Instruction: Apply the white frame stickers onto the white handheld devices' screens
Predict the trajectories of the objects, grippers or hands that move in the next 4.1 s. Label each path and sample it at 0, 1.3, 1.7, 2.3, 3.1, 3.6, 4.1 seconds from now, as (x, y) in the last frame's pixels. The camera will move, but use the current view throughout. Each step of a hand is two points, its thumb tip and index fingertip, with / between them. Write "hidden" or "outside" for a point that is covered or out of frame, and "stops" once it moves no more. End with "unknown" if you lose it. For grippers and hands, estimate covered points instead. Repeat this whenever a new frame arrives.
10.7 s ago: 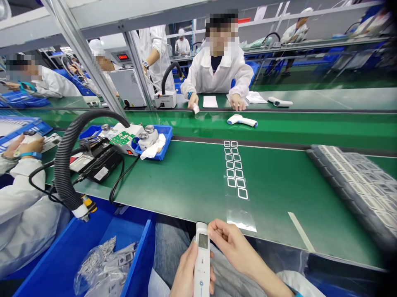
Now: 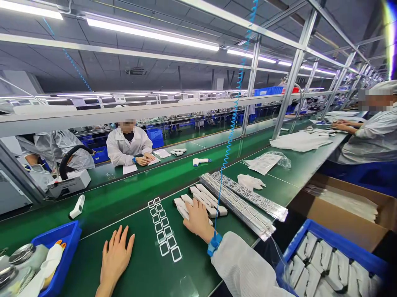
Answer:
white handheld thermometer: (185, 210) (192, 205) stops
right hand: (188, 218)/(186, 202) (289, 271)/(309, 274) (284, 272)/(308, 272) unknown

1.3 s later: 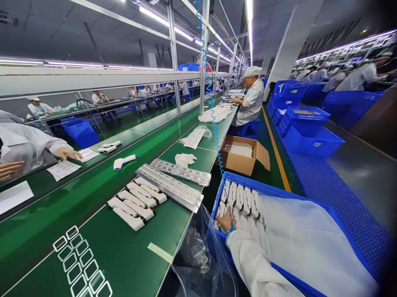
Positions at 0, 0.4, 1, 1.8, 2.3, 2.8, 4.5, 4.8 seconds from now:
white handheld thermometer: hidden hidden hidden (94, 238) (99, 232) (99, 237) stops

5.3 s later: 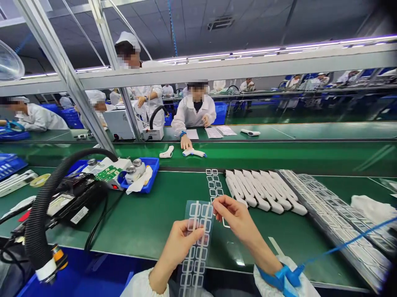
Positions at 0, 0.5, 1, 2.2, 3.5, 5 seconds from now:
clear sheet of white frame stickers: (196, 247) (197, 262) (193, 264) (188, 255) (190, 258) (172, 250)
left hand: (206, 228)/(206, 233) (207, 237)/(208, 243) (202, 240)/(199, 247) (192, 224)/(191, 233) (193, 225)/(193, 228) (184, 227)/(183, 224)
right hand: (213, 202)/(214, 209) (204, 223)/(210, 234) (197, 225)/(202, 235) (199, 227)/(199, 234) (200, 218)/(201, 224) (179, 212)/(186, 218)

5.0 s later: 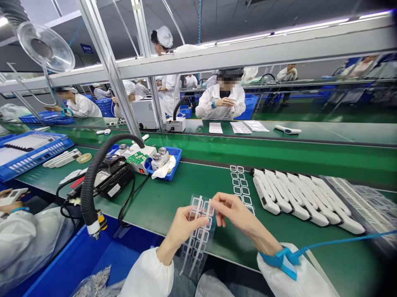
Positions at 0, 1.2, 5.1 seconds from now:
clear sheet of white frame stickers: (198, 236) (210, 242) (204, 199)
left hand: (211, 218)/(209, 214) (216, 208)/(216, 219) (203, 178)/(205, 176)
right hand: (208, 202)/(213, 209) (221, 206)/(212, 204) (252, 196)/(250, 199)

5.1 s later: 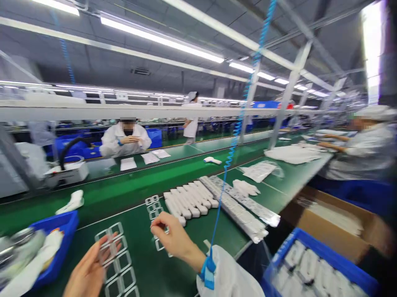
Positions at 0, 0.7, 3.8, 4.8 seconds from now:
clear sheet of white frame stickers: (117, 266) outside outside outside
left hand: (105, 241)/(110, 235) (110, 243)/(118, 240) unknown
right hand: (155, 228)/(153, 233) (132, 222)/(132, 227) unknown

